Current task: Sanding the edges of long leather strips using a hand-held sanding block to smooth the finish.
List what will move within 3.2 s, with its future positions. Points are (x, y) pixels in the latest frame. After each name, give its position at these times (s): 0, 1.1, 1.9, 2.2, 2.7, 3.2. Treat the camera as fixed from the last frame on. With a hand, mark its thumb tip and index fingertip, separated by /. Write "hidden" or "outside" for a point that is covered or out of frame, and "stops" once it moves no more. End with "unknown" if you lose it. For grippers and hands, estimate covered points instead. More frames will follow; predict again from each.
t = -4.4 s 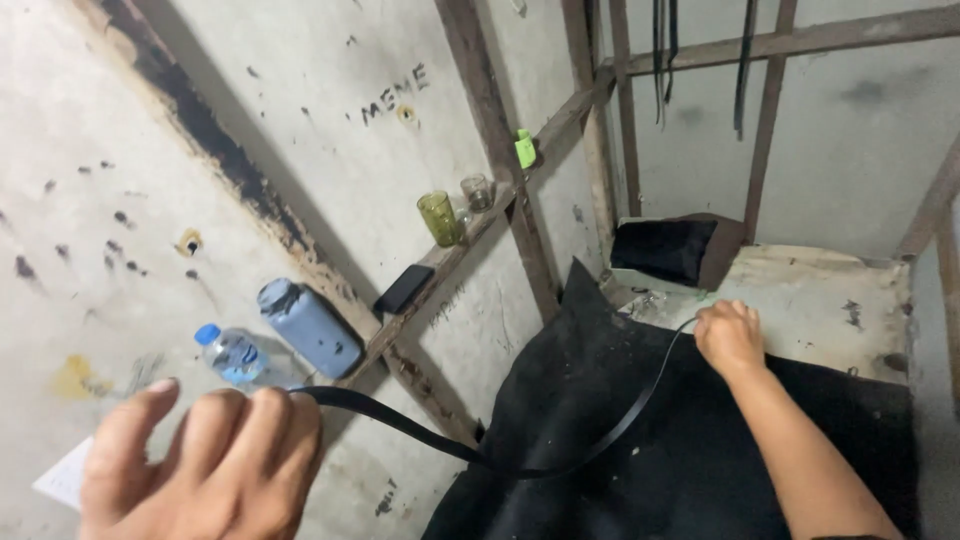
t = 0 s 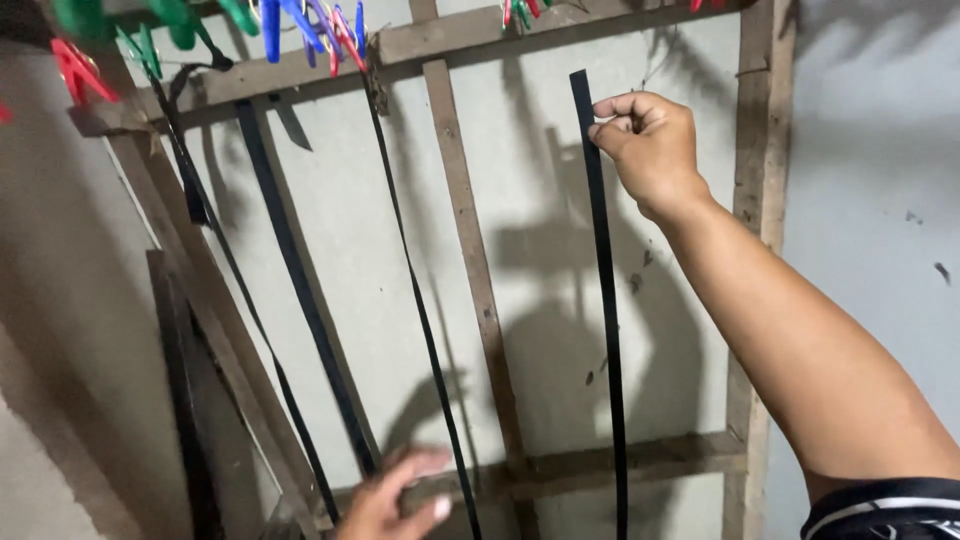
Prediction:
long black leather strip: (610, 315) (605, 212) (604, 202) (593, 192) (583, 189) (576, 194)
left hand: (451, 476)/(457, 429) (519, 39)/outside outside outside outside/(500, 5) outside
right hand: (594, 129)/(597, 115) (586, 79)/(585, 64) (569, 77)/(561, 63) (558, 66)/(550, 52) (547, 59)/(541, 45) (548, 60)/(542, 46)

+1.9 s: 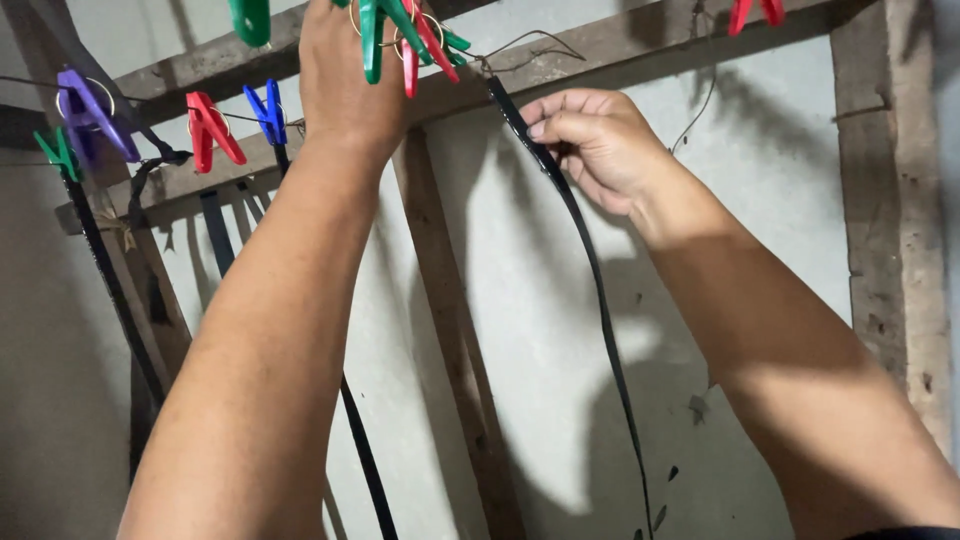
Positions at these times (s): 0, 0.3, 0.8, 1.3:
long black leather strip: (605, 315) (587, 299) (574, 293) (562, 300)
left hand: (377, 19)/(400, 18) (399, 7)/(401, 25) (400, 25)/(398, 47) (397, 38)/(419, 38)
right hand: (537, 137)/(524, 118) (521, 123)/(509, 106) (507, 114)/(495, 97) (505, 116)/(498, 98)

